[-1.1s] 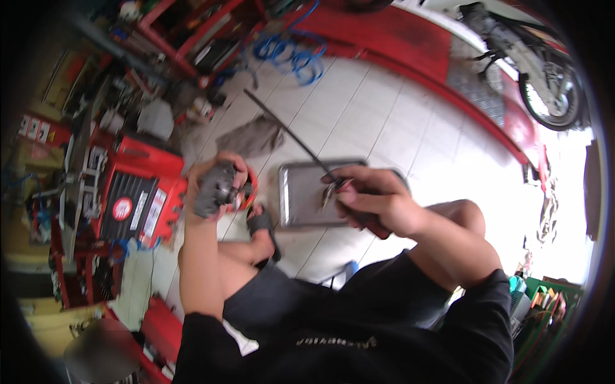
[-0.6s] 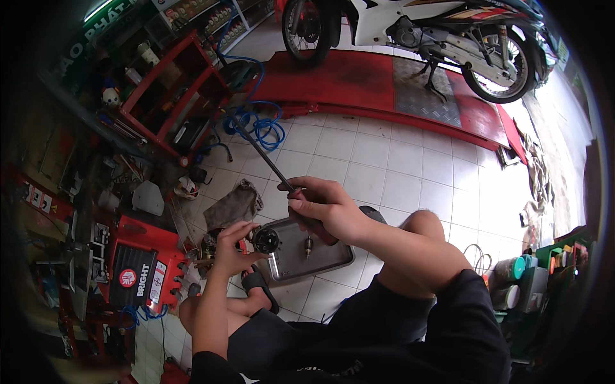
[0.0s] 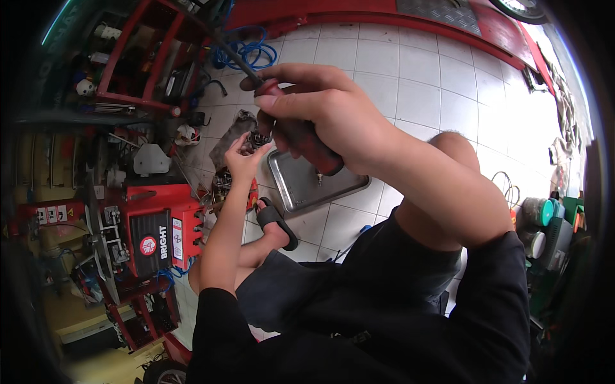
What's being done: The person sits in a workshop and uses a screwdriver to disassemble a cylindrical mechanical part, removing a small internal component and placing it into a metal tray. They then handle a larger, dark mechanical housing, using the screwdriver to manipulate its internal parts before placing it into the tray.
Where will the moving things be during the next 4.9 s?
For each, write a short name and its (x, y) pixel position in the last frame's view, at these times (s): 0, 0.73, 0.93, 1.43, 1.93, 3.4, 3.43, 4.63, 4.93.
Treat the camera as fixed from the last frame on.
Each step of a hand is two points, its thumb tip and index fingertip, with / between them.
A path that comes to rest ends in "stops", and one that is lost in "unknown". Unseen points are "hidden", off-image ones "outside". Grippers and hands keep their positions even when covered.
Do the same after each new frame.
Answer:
red-handled screwdriver: (263, 86) (264, 80) (261, 90) (251, 105) (277, 98) (334, 161) (335, 161) (336, 169) (336, 162)
dark metal motor housing: (256, 142) hidden hidden hidden (300, 196) stops
rectangular metal tray: (315, 176) hidden hidden hidden (318, 166) (311, 167) (314, 165) (311, 164) (308, 162)
left hand: (264, 147)/(248, 134) (297, 175)/(286, 175) (301, 179)/(290, 180) (306, 179)/(294, 182) (291, 191)/(272, 190) (293, 192)/(289, 189) (297, 190)/(293, 187) (319, 191)/(311, 182) (300, 210)/(292, 201)
right hand: (266, 101)/(256, 92) (293, 124)/(282, 120) (296, 126)/(287, 122) (281, 130)/(275, 126) (277, 107)/(273, 100) (332, 167)/(328, 165) (334, 167)/(331, 165) (340, 168)/(342, 167) (332, 164)/(331, 164)

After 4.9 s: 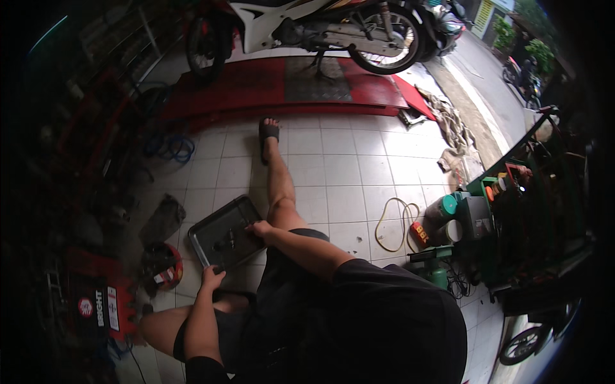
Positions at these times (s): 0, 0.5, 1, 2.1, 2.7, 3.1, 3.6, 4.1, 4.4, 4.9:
red-handled screwdriver: (250, 227) (257, 216) (258, 216) (258, 225) (258, 226) (258, 227) (257, 224) (246, 194) (229, 157) (189, 111)
dark metal motor housing: (218, 244) (218, 244) (236, 229) (229, 224) stops
rectangular metal tray: (228, 234) (241, 225) (243, 219) stops
left hand: (225, 273)/(218, 268) (233, 266)/(224, 259) (245, 231)/(236, 224) (236, 225)/(240, 228) (236, 225)/(240, 228) (234, 226)/(238, 228) (230, 227)/(232, 228) (217, 217)/(212, 217) (195, 188)/(179, 173) (160, 155)/(142, 132)
right hand: (247, 228)/(246, 230) (251, 221)/(251, 223) (255, 218)/(256, 220) (259, 228)/(259, 227) (257, 230)/(257, 229) (259, 231)/(259, 230) (258, 226)/(257, 225) (252, 207)/(252, 198) (239, 165)/(235, 157) (199, 118)/(194, 110)

